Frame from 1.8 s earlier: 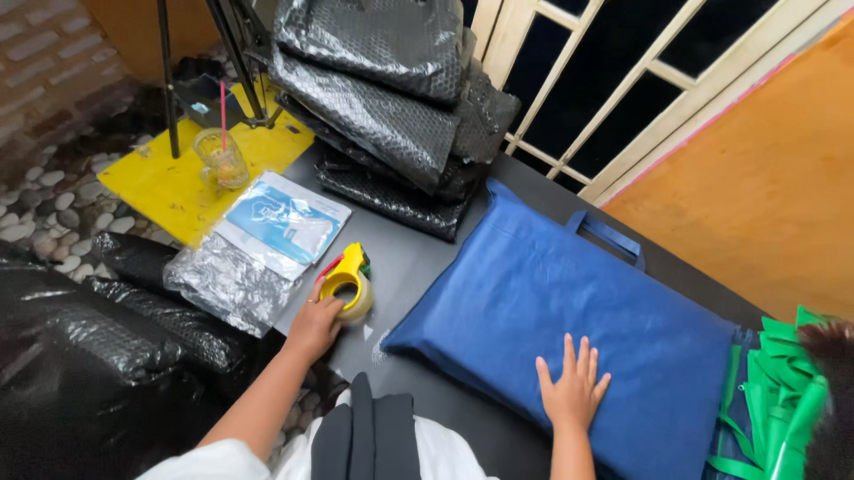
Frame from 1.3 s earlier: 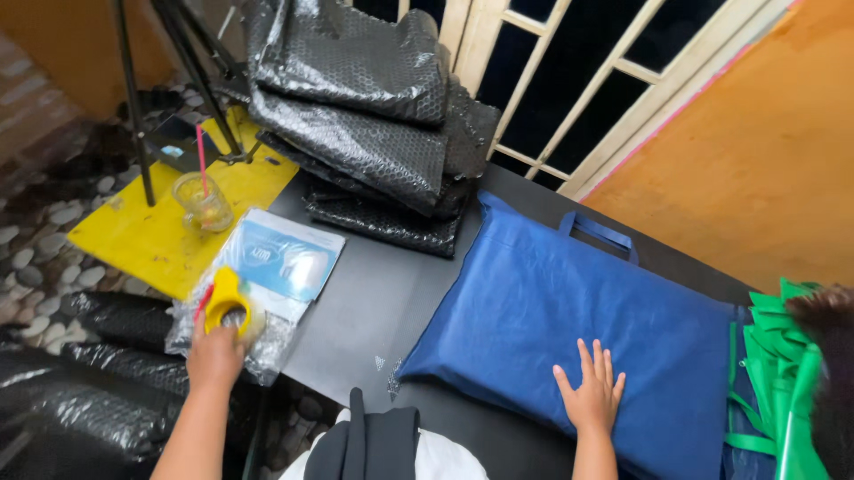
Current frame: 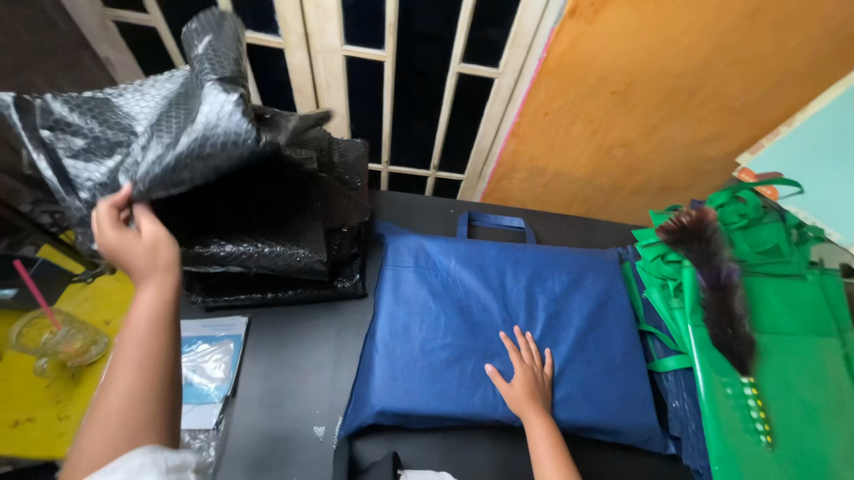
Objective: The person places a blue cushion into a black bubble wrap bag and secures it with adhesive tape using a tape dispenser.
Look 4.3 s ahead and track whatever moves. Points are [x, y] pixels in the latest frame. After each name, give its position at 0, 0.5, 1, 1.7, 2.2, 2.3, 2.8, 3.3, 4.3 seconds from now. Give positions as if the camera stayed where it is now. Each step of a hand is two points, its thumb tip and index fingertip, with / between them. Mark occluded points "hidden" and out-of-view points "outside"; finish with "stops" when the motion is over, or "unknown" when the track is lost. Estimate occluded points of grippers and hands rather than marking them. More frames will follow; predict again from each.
long black bubble wrap sheet: [153, 127] [315, 335] [348, 352] [393, 354] [376, 365] [377, 375] [337, 360] [279, 386] [203, 386]
left hand: [134, 208]/[134, 192] [280, 435]/[279, 417] [249, 381]/[208, 357] [154, 468]/[164, 448] outside/[390, 450] outside outside/[178, 476] outside [341, 413]/[303, 374]
right hand: [488, 366]/[501, 334] [487, 365]/[500, 332] [439, 374]/[465, 332] [496, 333]/[514, 316] [439, 365]/[447, 342] [446, 357]/[448, 341] [508, 325]/[491, 313] [519, 327]/[539, 316] [571, 368]/[588, 353]

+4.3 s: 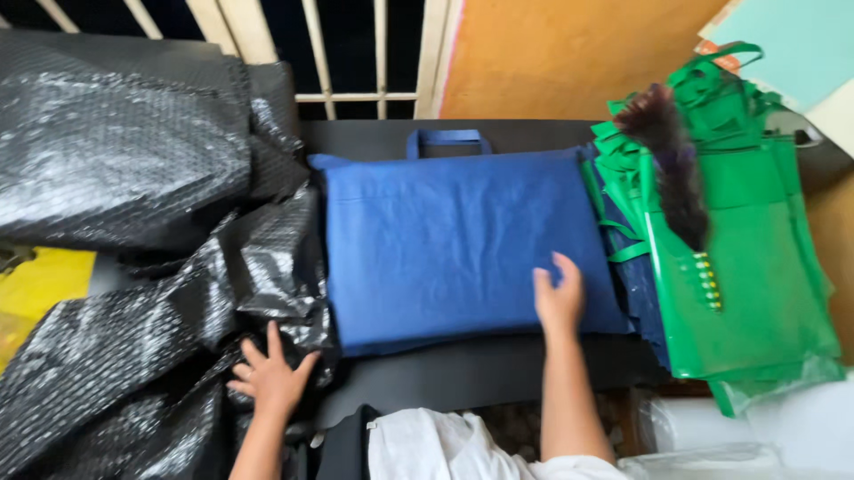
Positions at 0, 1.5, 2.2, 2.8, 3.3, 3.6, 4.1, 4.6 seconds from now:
blue cushion in fabric bag with handles: [460, 251] [460, 251] [460, 251] [551, 212] [771, 226] [727, 254] [703, 259] [703, 259]
long black bubble wrap sheet: [173, 353] [270, 288] [270, 288] [270, 288] [270, 288] [270, 288] [270, 288] [230, 347]
folded black bubble wrap sheet: [120, 140] [88, 58] [171, 119] stops
left hand: [316, 354]/[270, 325] [43, 99]/[5, 99] [200, 228]/[197, 222] [382, 279]/[330, 269] [553, 318]/[535, 273] [563, 338]/[562, 290] [329, 331]/[270, 328] [358, 348]/[356, 330]
right hand: [536, 274]/[551, 256] [579, 300]/[602, 290] [602, 294]/[629, 289] [633, 266]/[625, 279] outside [771, 291]/[821, 285] [594, 260]/[609, 237] [410, 311]/[402, 284]

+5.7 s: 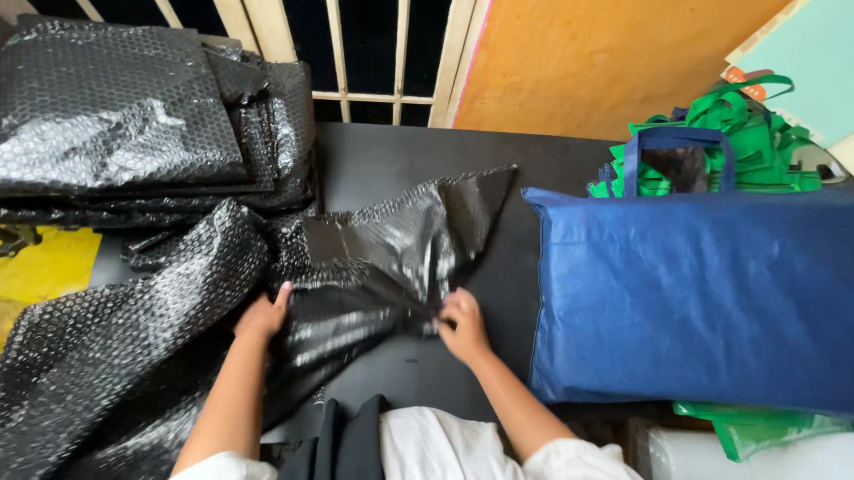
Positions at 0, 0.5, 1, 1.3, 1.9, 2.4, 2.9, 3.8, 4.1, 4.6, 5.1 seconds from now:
blue cushion in fabric bag with handles: [701, 300] [701, 300] [701, 300] [701, 300] [701, 300] [701, 300] [723, 298] [680, 304] [676, 298] [681, 298] [525, 303]
long black bubble wrap sheet: [254, 307] [290, 308] [335, 307] [327, 300] [320, 295] [325, 297] [354, 304] [345, 320] [374, 324] stops
left hand: [289, 279]/[270, 290] [398, 323]/[409, 306] [470, 392]/[476, 382] [344, 350]/[335, 294] [271, 277]/[257, 252] [349, 383]/[340, 326] [446, 412]/[443, 344] [384, 349]/[359, 325] [458, 335]/[441, 310] [543, 326]/[514, 304] [379, 373]/[349, 333]
right hand: [438, 321]/[444, 316] [463, 340]/[472, 316] [496, 386]/[484, 341] [521, 391]/[503, 352] [509, 378]/[495, 336] [533, 336]/[548, 326] [598, 310]/[607, 327] [537, 306]/[544, 311] [765, 311]/[797, 310] [827, 331]/[831, 348] [694, 306]/[689, 321]

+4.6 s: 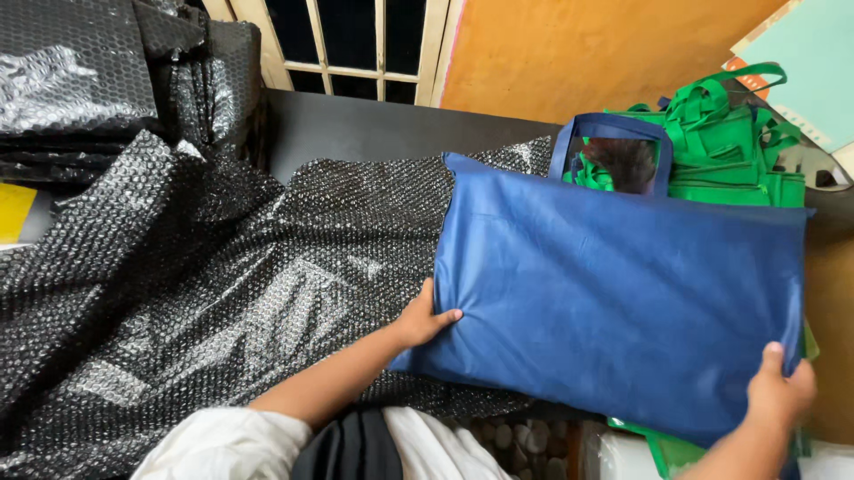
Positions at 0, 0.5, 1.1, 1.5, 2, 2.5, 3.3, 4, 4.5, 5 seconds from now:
blue cushion in fabric bag with handles: [621, 296] [443, 286] [267, 299] [261, 291] [355, 288] [493, 293] stops
long black bubble wrap sheet: [267, 293] [267, 293] [267, 293] [484, 249] [568, 261] [291, 278] [267, 288] [232, 270] [265, 268] [242, 264]
left hand: [461, 312]/[441, 288] [262, 343]/[246, 301] [115, 353]/[88, 346] [127, 344]/[109, 331] [219, 342]/[199, 336] [354, 314]/[334, 302] [196, 299]/[172, 308] [146, 254]/[145, 253] [128, 286]/[116, 275] [110, 259]/[79, 249]
right hand: [777, 343]/[781, 363] [628, 304]/[623, 320] [472, 281]/[479, 276] [526, 293]/[543, 292] [609, 277]/[616, 270] [755, 319]/[796, 309] [552, 304]/[586, 280] [331, 319]/[326, 300] [329, 319]/[324, 300] [338, 305]/[338, 280]

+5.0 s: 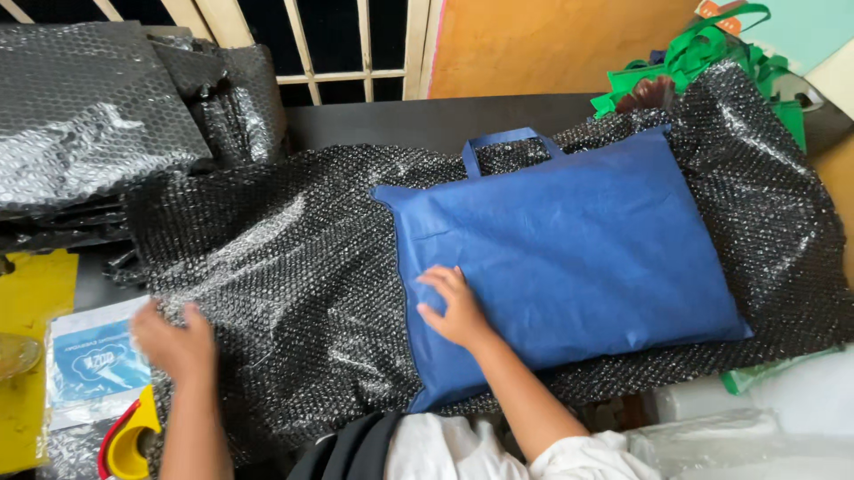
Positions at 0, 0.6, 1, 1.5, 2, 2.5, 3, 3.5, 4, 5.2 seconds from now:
blue cushion in fabric bag with handles: [560, 260] [534, 265] [534, 263] [456, 295] [454, 293] [483, 271] stops
long black bubble wrap sheet: [307, 287] [241, 308] [241, 308] [241, 308] [241, 308] [241, 308] [239, 323] [243, 318] [218, 354] [366, 307]
left hand: [191, 308]/[160, 305] [454, 304]/[411, 297] [412, 307]/[378, 284] [344, 327]/[315, 313] [312, 323]/[291, 322] [284, 450]/[268, 478] [286, 457]/[293, 463] [290, 459]/[291, 455] outside/[207, 477] [407, 458]/[411, 422]
right hand: [427, 304]/[423, 280] [677, 252]/[695, 255] [713, 270]/[711, 271] [614, 291]/[610, 292] [602, 287]/[612, 280] [350, 421]/[318, 396] [366, 392]/[322, 413] [380, 411]/[333, 412] [187, 270]/[116, 270] [418, 174]/[404, 175]

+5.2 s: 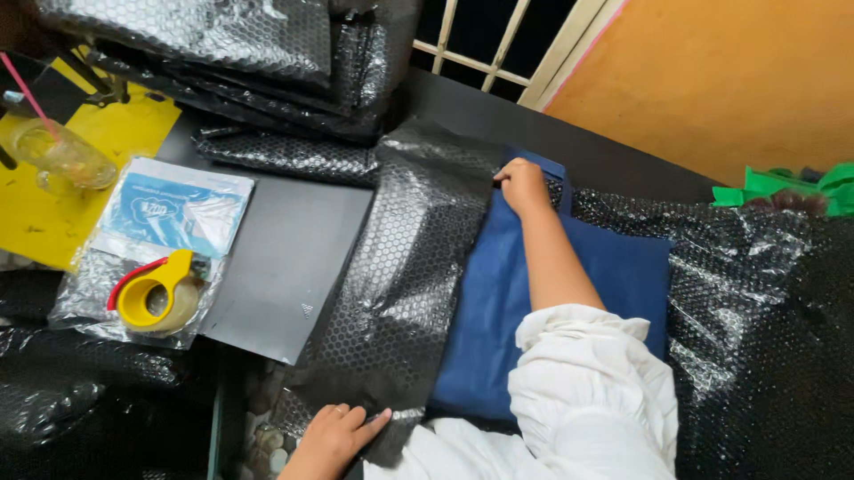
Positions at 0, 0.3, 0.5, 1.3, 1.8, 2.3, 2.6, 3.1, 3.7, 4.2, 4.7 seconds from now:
blue cushion in fabric bag with handles: [514, 300] [514, 300] [514, 300] [503, 310] [489, 295] [475, 294] stops
long black bubble wrap sheet: [400, 280] [407, 275] [413, 267] [432, 235] [450, 223] [500, 223] [829, 376] [768, 286] [552, 290] [536, 275] [537, 284]
left hand: [370, 439]/[391, 407] [368, 407]/[393, 384] [390, 424]/[402, 390] [388, 354]/[395, 282] [428, 369]/[425, 283] [441, 364]/[435, 290] [438, 371]/[438, 292] [440, 364]/[446, 284] [514, 276]/[494, 268] [487, 260]/[475, 259] [481, 270]/[471, 248]
right hand: [508, 181]/[494, 176] [431, 210]/[436, 171] [396, 282]/[408, 225] [639, 383]/[636, 390] [637, 377]/[639, 380] [828, 457]/outside [830, 456]/outside [664, 333]/[682, 302] [451, 396]/[449, 346] [457, 415]/[491, 380] [476, 410]/[479, 406]

